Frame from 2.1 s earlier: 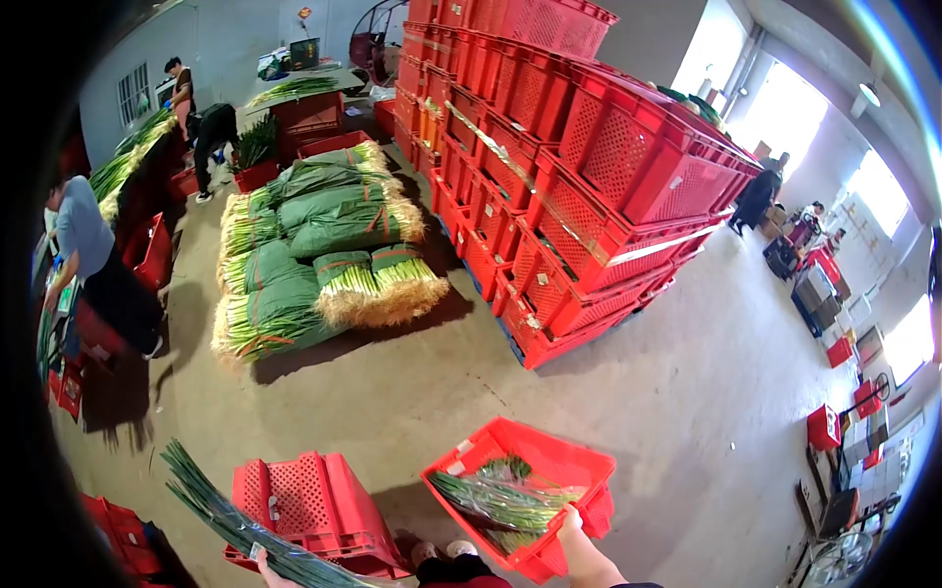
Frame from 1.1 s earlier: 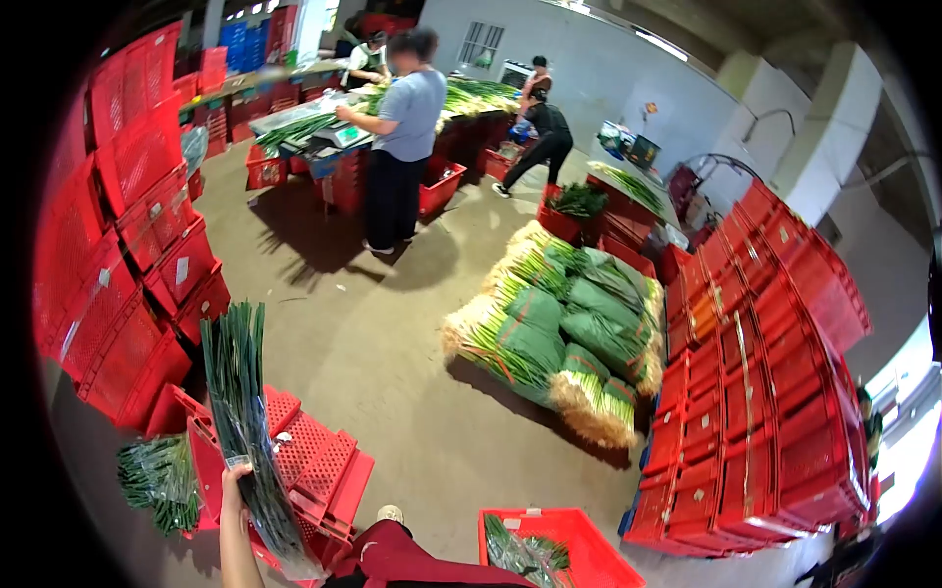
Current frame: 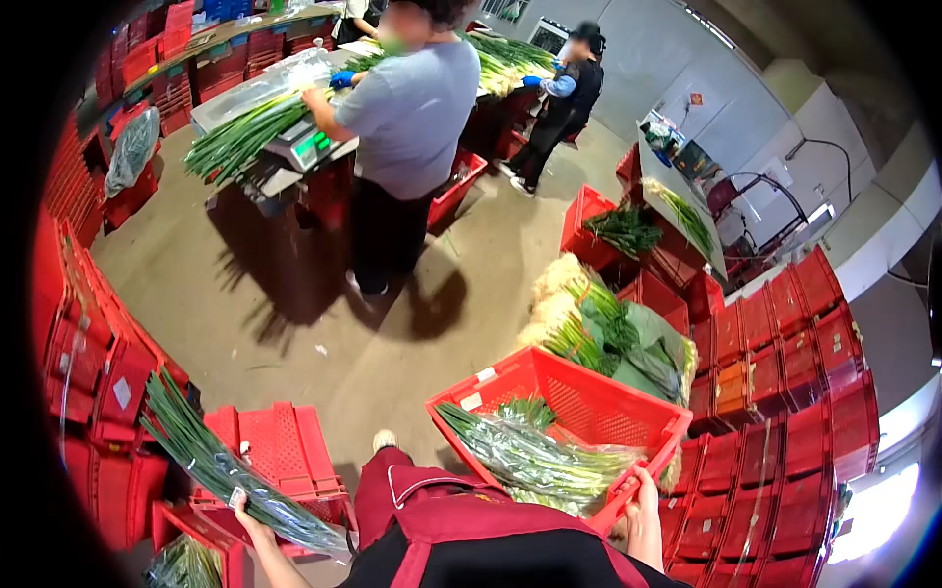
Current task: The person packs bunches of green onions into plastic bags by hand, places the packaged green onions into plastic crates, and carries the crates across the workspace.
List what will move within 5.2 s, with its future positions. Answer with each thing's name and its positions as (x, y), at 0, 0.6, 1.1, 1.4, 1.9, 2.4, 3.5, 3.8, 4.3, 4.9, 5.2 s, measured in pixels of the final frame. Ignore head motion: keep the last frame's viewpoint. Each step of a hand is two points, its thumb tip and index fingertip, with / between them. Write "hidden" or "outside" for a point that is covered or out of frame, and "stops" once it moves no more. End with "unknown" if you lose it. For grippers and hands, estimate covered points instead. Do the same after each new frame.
red crate holding packaged green onions: (556, 438) (562, 210) (540, 145) (536, 125) (527, 133) (517, 170) (503, 166) (487, 158) (452, 142) (394, 117) (394, 117)
empty red plastic crate: (277, 467) (299, 356) (360, 286) (390, 252) (431, 203) (441, 193) (412, 249) (406, 236) (336, 250) (242, 206) (214, 185)
bagged green onions with white label: (243, 482) (264, 378) (326, 293) (363, 260) (427, 195) (453, 172) (409, 272) (403, 258) (324, 234) (225, 190) (191, 173)
left hand: (241, 495)/(245, 485) (275, 392)/(284, 388) (343, 296)/(349, 298) (380, 257)/(384, 261) (446, 199)/(440, 209) (466, 176)/(458, 184) (440, 275)/(433, 279) (430, 259)/(420, 264) (350, 249)/(332, 258) (223, 209)/(221, 210) (185, 197)/(186, 198)
right hand: (638, 466)/(637, 474) (609, 283)/(611, 288) (586, 199)/(588, 201) (576, 167)/(579, 169) (557, 160)/(559, 161) (543, 192)/(545, 197) (486, 199)/(487, 201) (425, 212)/(422, 214) (336, 252)/(331, 263) (226, 213)/(219, 219) (198, 193)/(193, 192)

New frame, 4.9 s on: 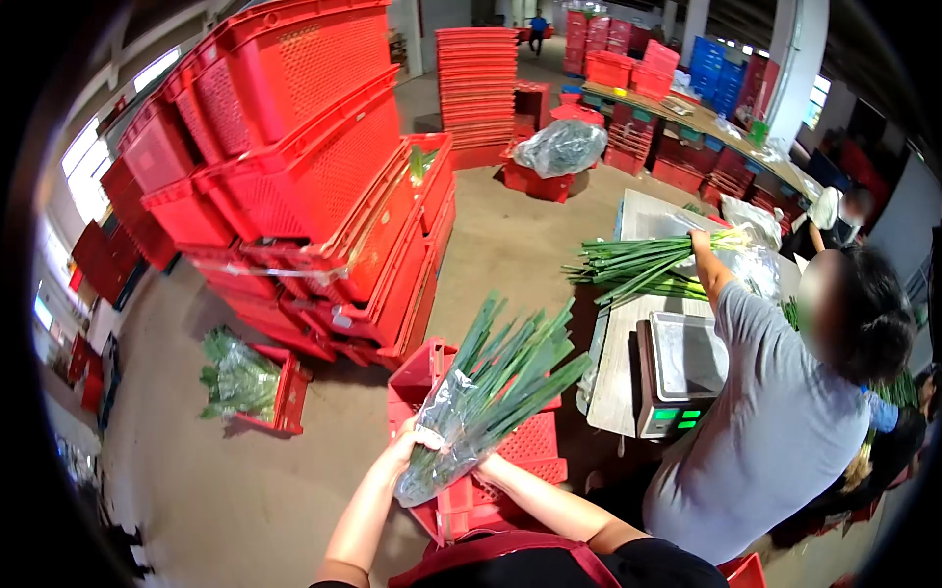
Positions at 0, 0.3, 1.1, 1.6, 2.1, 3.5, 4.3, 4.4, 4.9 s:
empty red plastic crate: (478, 448) (515, 386) (503, 282) (526, 237) (522, 210) (554, 193) stops
bagged green onions with white label: (478, 404) (495, 327) (487, 199) (472, 147) (408, 137) (483, 123) (595, 151) (604, 152) (637, 140)
left hand: (435, 443)/(443, 426) (433, 330)/(437, 331) (484, 169)/(496, 169) (484, 123)/(485, 122) (462, 112)/(461, 111) (493, 62)/(496, 62) (588, 85)/(597, 87) (602, 85)/(610, 89) (642, 97)/(653, 103)
right hand: (450, 431)/(441, 420) (464, 336)/(467, 319) (499, 186)/(507, 184) (521, 139)/(531, 143) (537, 126)/(544, 128) (559, 101)/(548, 106) (643, 118)/(642, 124) (654, 126)/(650, 130) (675, 149)/(670, 149)

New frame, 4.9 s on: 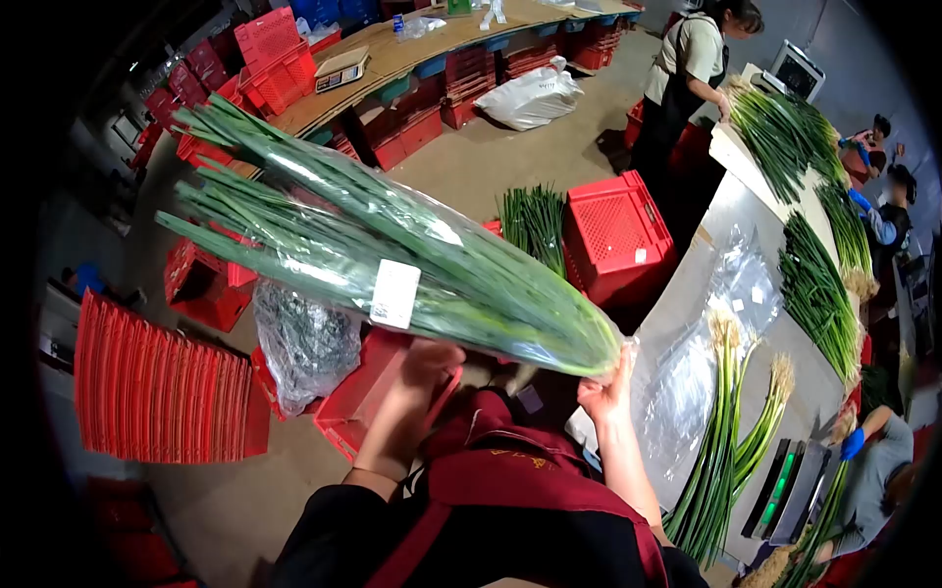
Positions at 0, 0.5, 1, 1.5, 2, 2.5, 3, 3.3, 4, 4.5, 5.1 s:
bagged green onions with white label: (405, 257) (485, 202) (502, 183) (550, 271) stops
bunch of green onions: (714, 441) (714, 441) (714, 441) (714, 441) (714, 441) (733, 432) (742, 435) (717, 497) (642, 533) (653, 506) (661, 491)
clear plastic bag: hidden hidden hidden (719, 362) (719, 362) (719, 362) (719, 362) (719, 362) (719, 362) (734, 362) (743, 375)
left hand: (438, 330)/(458, 280) (513, 228)/(541, 208) (546, 162)/(550, 163) (589, 201)/(573, 199) (645, 362)/(648, 359) (666, 416)/(685, 399) (665, 417)/(674, 395) (668, 450)/(676, 440) (664, 442)/(662, 439) (696, 429)/(705, 428) (725, 425)/(736, 404)
right hand: (630, 343)/(608, 343) (641, 323)/(621, 319) (629, 366)/(618, 358) (620, 467)/(618, 458) (678, 489)/(675, 485) (731, 401)/(762, 391) (752, 425)/(762, 415) (719, 502)/(728, 481) (638, 543)/(651, 527) (652, 529)/(669, 512) (667, 500)/(684, 488)

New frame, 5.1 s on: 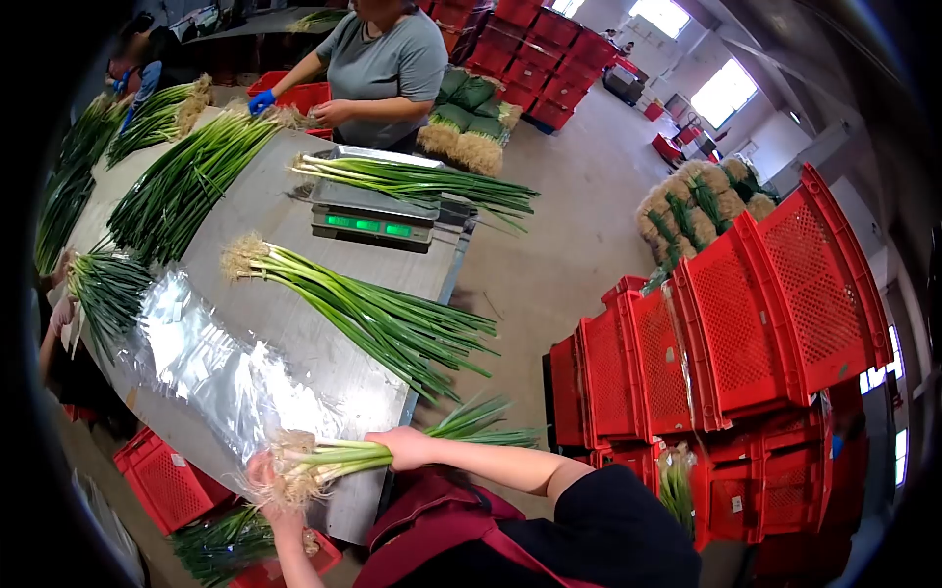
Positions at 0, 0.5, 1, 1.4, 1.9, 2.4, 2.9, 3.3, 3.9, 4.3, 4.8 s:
bunch of green onions: (386, 451) (392, 435) (367, 400) (352, 417) (351, 439) (362, 387) (343, 400) (369, 411) (379, 417) (374, 420) (369, 415)
clear plastic bag: (235, 382) (222, 379) (233, 381) (222, 380) (219, 384) (221, 394) (218, 393) (247, 384) (247, 385) (246, 387) (252, 395)
left hand: (286, 473)/(260, 450) (298, 438)/(286, 406) (314, 463)/(295, 448) (307, 453)/(304, 447) (282, 463)/(276, 454) (267, 443)/(266, 443) (242, 452)/(212, 452) (289, 466)/(268, 461) (282, 449)/(274, 446) (294, 453)/(293, 450) (336, 453)/(309, 444)
right hand: (392, 467)/(373, 450) (380, 451)/(364, 428) (381, 446)/(354, 411) (369, 458)/(315, 397) (371, 478)/(314, 406) (356, 446)/(313, 372) (329, 443)/(288, 397) (329, 452)/(311, 431) (370, 444)/(373, 433) (331, 450)/(320, 423) (368, 447)/(341, 411)

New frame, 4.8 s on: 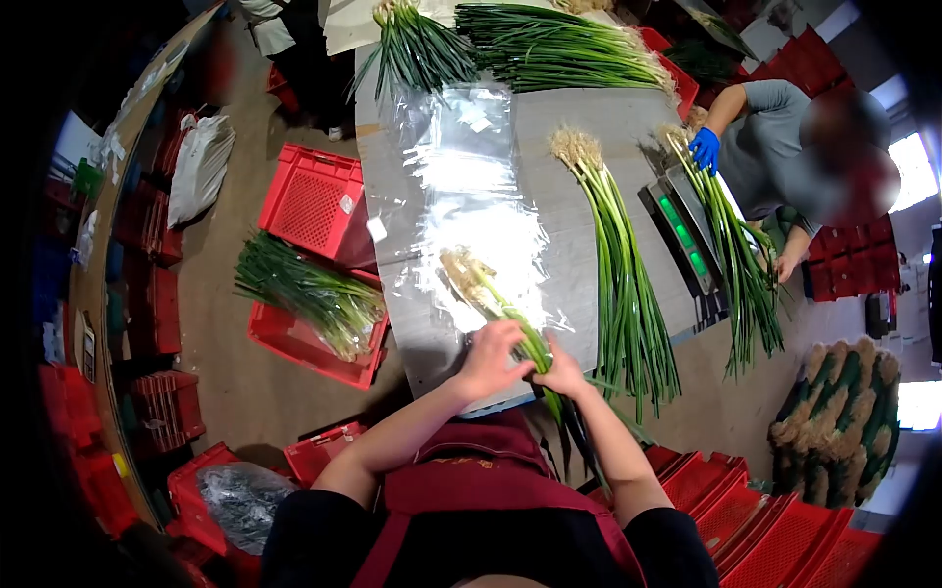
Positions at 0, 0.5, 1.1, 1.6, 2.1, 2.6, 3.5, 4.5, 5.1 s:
bunch of green onions: (530, 345) (577, 281) (429, 194) (374, 246) (323, 305) (304, 288) stops
bunch of green onions: (618, 265) (618, 265) (618, 265) (618, 265) (618, 265) (618, 265) (588, 257) (576, 388) (562, 372)
clear plastic bag: (468, 235) (486, 216) (412, 126) (301, 236) (377, 344) (323, 302) stops
clear plastic bag: hidden hidden hidden (412, 208) (412, 208) (412, 208) (482, 202) (470, 233) (483, 194)
left hand: (530, 362)/(522, 334) (540, 357)/(536, 354) (342, 297)/(293, 265) (231, 343)/(240, 346) (228, 362)/(231, 355) (346, 297)/(348, 294) (476, 333)/(476, 326) (533, 360)/(531, 338) (518, 358)/(514, 330)
right hand: (535, 376)/(548, 333) (561, 338)/(578, 266) (388, 282)/(377, 239) (239, 318)/(248, 328) (254, 330)/(268, 340) (438, 288)/(438, 293) (588, 247)/(599, 232) (577, 424)/(562, 395) (558, 414)/(552, 386)

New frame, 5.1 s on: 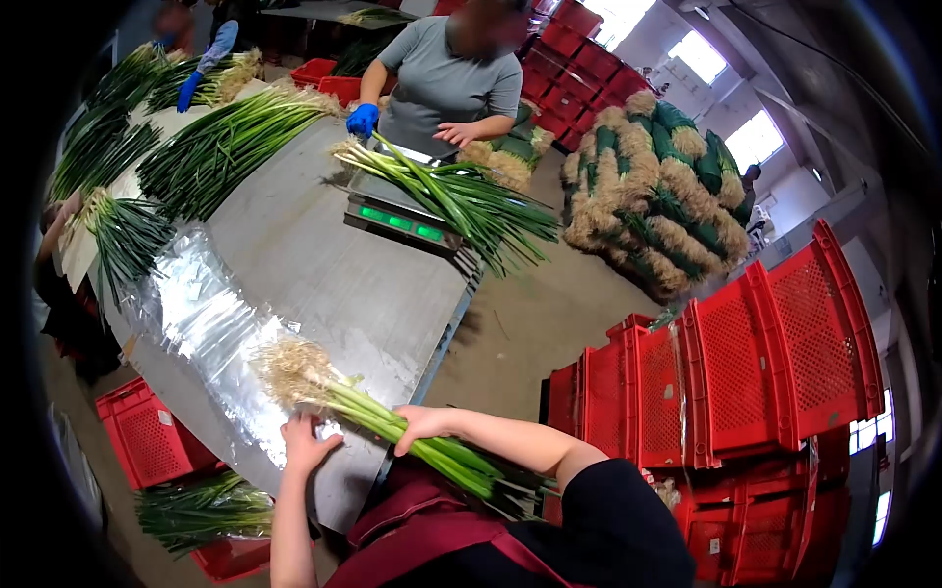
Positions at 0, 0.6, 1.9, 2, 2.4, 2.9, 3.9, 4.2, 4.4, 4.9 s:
bunch of green onions: (386, 419) (412, 425) (375, 457) (374, 451) (361, 455) (345, 444) (321, 427) (311, 446) (315, 445) (311, 422)
clear plastic bag: (221, 338) (234, 346) (228, 356) (228, 349) (224, 346) (225, 343) (207, 355) (209, 380) (200, 384) (211, 379)
left hand: (342, 440)/(322, 422) (319, 440)/(311, 439) (291, 427)/(296, 418) (300, 439)/(299, 425) (292, 448)/(283, 428) (272, 445)/(255, 418) (293, 432)/(252, 419) (263, 419)/(257, 419) (243, 415)/(232, 411) (266, 414)/(258, 416)
right hand: (403, 455)/(381, 439) (427, 457)/(413, 441) (406, 478)/(387, 459) (406, 479)/(387, 459) (398, 475)/(373, 456) (381, 456)/(371, 433) (365, 446)/(343, 415) (365, 458)/(349, 441) (366, 456)/(351, 441) (354, 438)/(342, 421)

